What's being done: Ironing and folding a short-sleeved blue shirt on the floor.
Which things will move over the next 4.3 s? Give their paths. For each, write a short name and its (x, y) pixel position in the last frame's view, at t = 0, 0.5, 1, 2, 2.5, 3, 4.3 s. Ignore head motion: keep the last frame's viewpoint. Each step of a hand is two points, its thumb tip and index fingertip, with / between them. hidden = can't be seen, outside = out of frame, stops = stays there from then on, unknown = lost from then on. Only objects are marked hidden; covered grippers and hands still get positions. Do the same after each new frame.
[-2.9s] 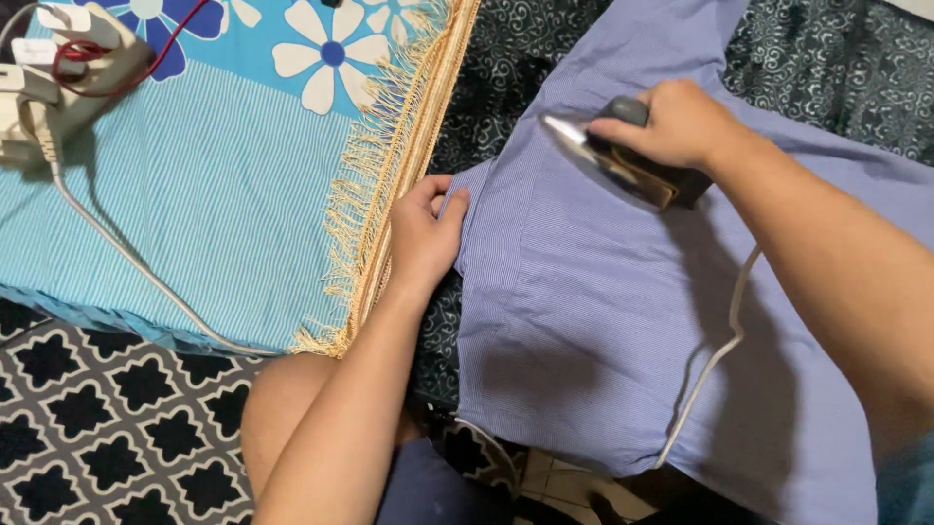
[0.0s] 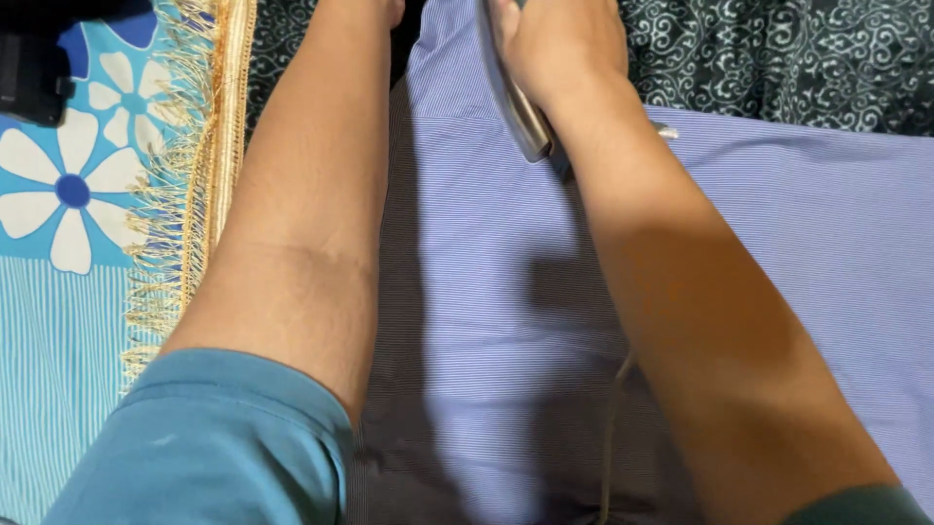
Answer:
clothes iron: (522, 88) (523, 92) (580, 162) (855, 214) (748, 288) (893, 322) (869, 437)
blue short-sleeved shirt: hidden hidden (603, 301) (653, 289) stops
right hand: (500, 7)/(531, 3) outside (565, 111)/(590, 80) (866, 168)/(905, 149) (760, 247)/(784, 223) (895, 285)/outside (839, 437)/(855, 401)

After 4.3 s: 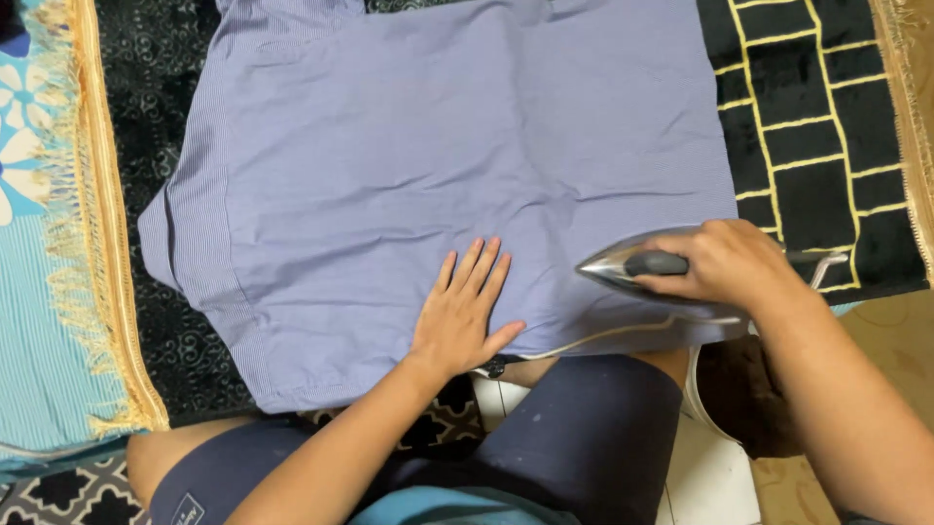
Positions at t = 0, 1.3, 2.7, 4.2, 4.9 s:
clothes iron: (664, 267) (610, 305) (407, 275) (309, 349) (407, 280)
blue short-sleeved shirt: (452, 182) (445, 206) (432, 207) (433, 203) (440, 209)
left hand: (525, 325)/(506, 254) (501, 377)/(508, 365) (253, 359)/(250, 373) (309, 415)/(319, 413) (216, 338)/(197, 351)
right hand: (641, 272)/(652, 243) (591, 318)/(592, 287) (383, 279)/(413, 253) (281, 363)/(298, 325) (395, 257)/(398, 222)

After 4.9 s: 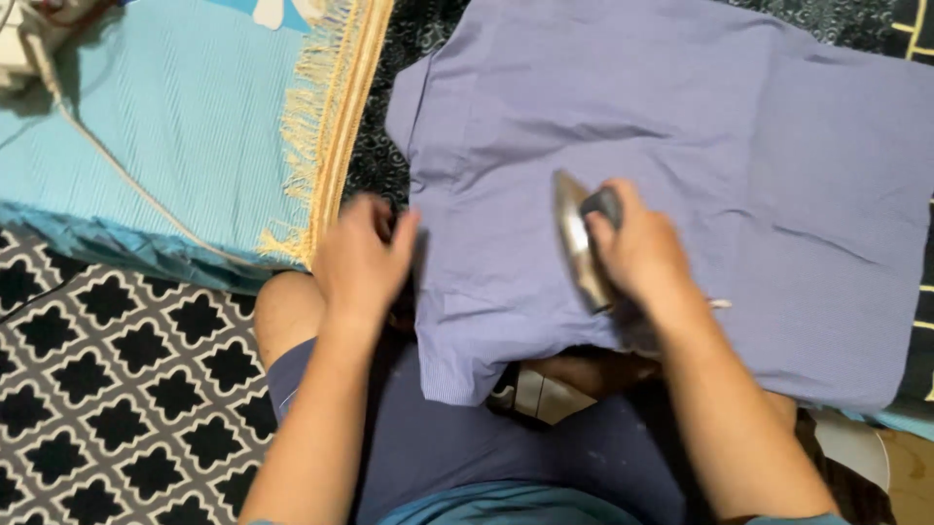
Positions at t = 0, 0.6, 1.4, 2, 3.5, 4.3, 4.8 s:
clothes iron: (591, 241) (524, 190) (474, 104) (554, 20) (814, 294) (561, 143) outside
blue short-sleeved shirt: (664, 190) (625, 173) (566, 138) (511, 82) (237, 134) stops
white iron power cord: (153, 197) (153, 197) (153, 197) (153, 197) (153, 197) (153, 197) (468, 213)
left hand: (417, 213)/(385, 218) (407, 127)/(394, 137) (388, 126)/(374, 115) (381, 129)/(366, 121) (438, 221)/(402, 198) (599, 447)/(598, 374) (508, 283)/(483, 260)
right hand: (595, 215)/(608, 186) (528, 165)/(542, 137) (465, 79)/(475, 53) outside (820, 260)/(853, 248) (664, 42)/(628, 116) outside

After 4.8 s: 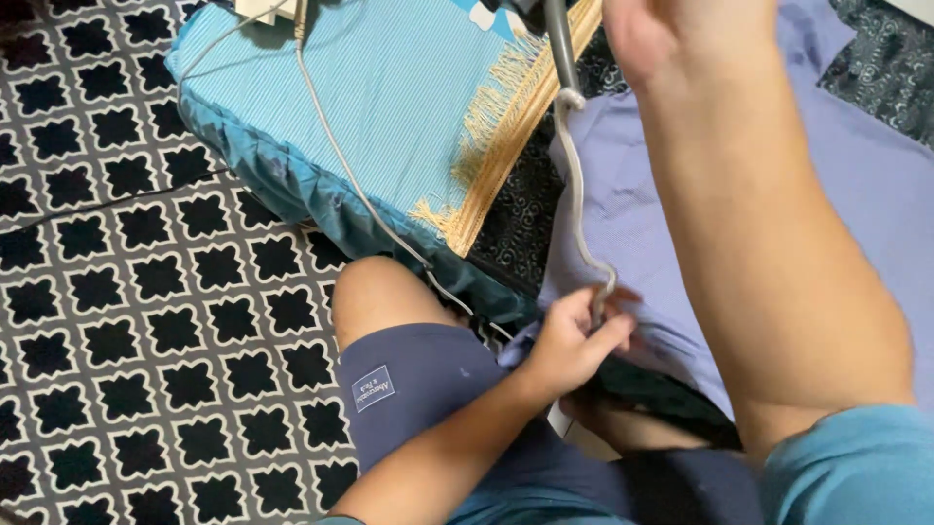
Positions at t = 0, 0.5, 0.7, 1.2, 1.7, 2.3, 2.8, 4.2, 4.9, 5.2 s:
clothes iron: (543, 17) outside outside (478, 34) (474, 32) (475, 34) (465, 31) (482, 57) stops
blue short-sleeved shirt: (846, 219) (846, 219) (846, 219) (846, 219) (846, 219) (846, 219) (846, 219) (846, 219) (846, 219) (881, 341)
white iron power cord: (591, 260) (232, 189) (198, 144) (304, 191) stops
left hand: (626, 329)/(609, 302) (166, 207)/(140, 213) (124, 171)/(79, 174) (259, 227)/(230, 207) (423, 291)/(416, 257) (371, 251)/(351, 255) (378, 252)/(360, 251) (465, 274)/(476, 260) (525, 273)/(568, 265) (522, 279)/(568, 261)
right hand: outside outside outside (442, 75)/(469, 50) (444, 71)/(458, 60) (439, 75)/(470, 45) (435, 77)/(451, 62) (776, 350)/(786, 333) outside/(894, 481) outside/(879, 473)

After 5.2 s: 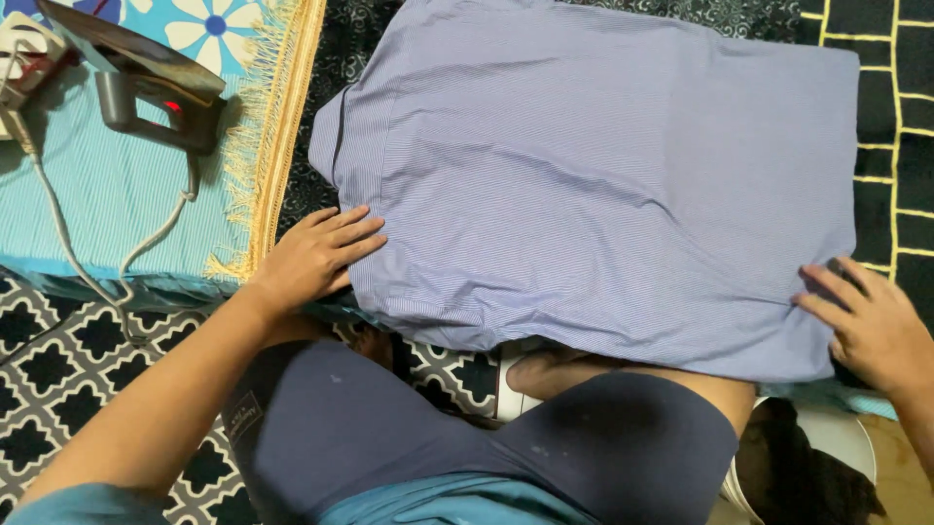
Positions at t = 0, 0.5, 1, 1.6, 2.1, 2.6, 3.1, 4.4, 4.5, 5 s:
blue short-sleeved shirt: (598, 190) (597, 111) (582, 108) (580, 111) (575, 129) (582, 182) (588, 180) (593, 255) stops
left hand: (351, 270)/(382, 234) (371, 160)/(348, 176) (389, 121)/(376, 119) (368, 121)/(359, 143) (339, 189)/(328, 173) (342, 259)/(333, 241) (393, 145)/(378, 131) (428, 393)/(425, 378) (443, 390)/(438, 374) (465, 341)/(458, 326)
right hand: (834, 338)/(783, 291) (823, 204)/(821, 212) (839, 177)/(834, 184) (791, 200)/(794, 211) (832, 253)/(826, 259) (832, 305)/(849, 307) (820, 302)/(885, 288) (478, 444)/(489, 428) (475, 427)/(494, 408) (482, 424)/(493, 405)

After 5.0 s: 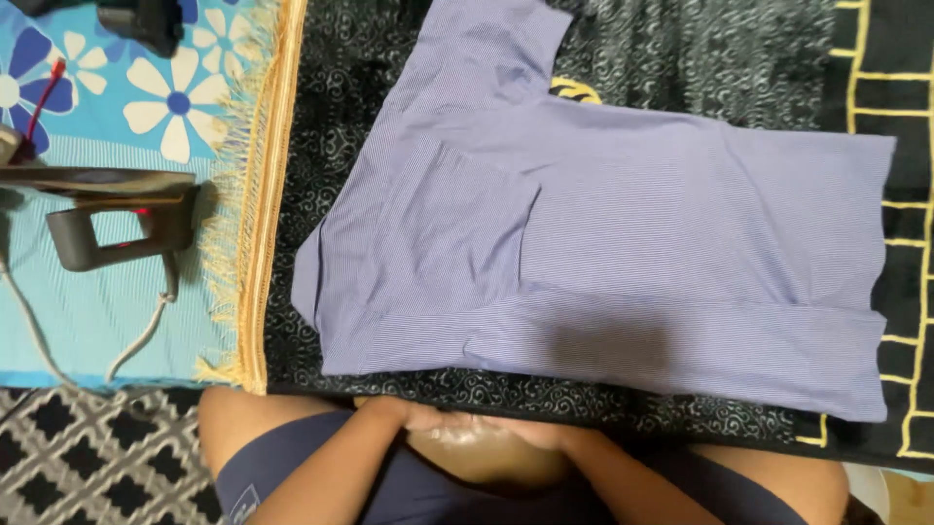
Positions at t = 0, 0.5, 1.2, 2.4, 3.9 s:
blue short-sleeved shirt: (591, 241) (591, 241) (591, 241) (591, 241) (579, 158)
brown padded stool: (482, 449) (471, 367) (522, 430) stops
left hand: (467, 334)/(458, 316) (489, 478)/(474, 458) (517, 227)/(498, 188) (486, 195)/(456, 144) (327, 240)/(255, 238)
right hand: (488, 420)/(497, 397) (501, 353)/(515, 319) (558, 228)/(592, 178) (571, 208)/(604, 164) (835, 279)/(856, 303)

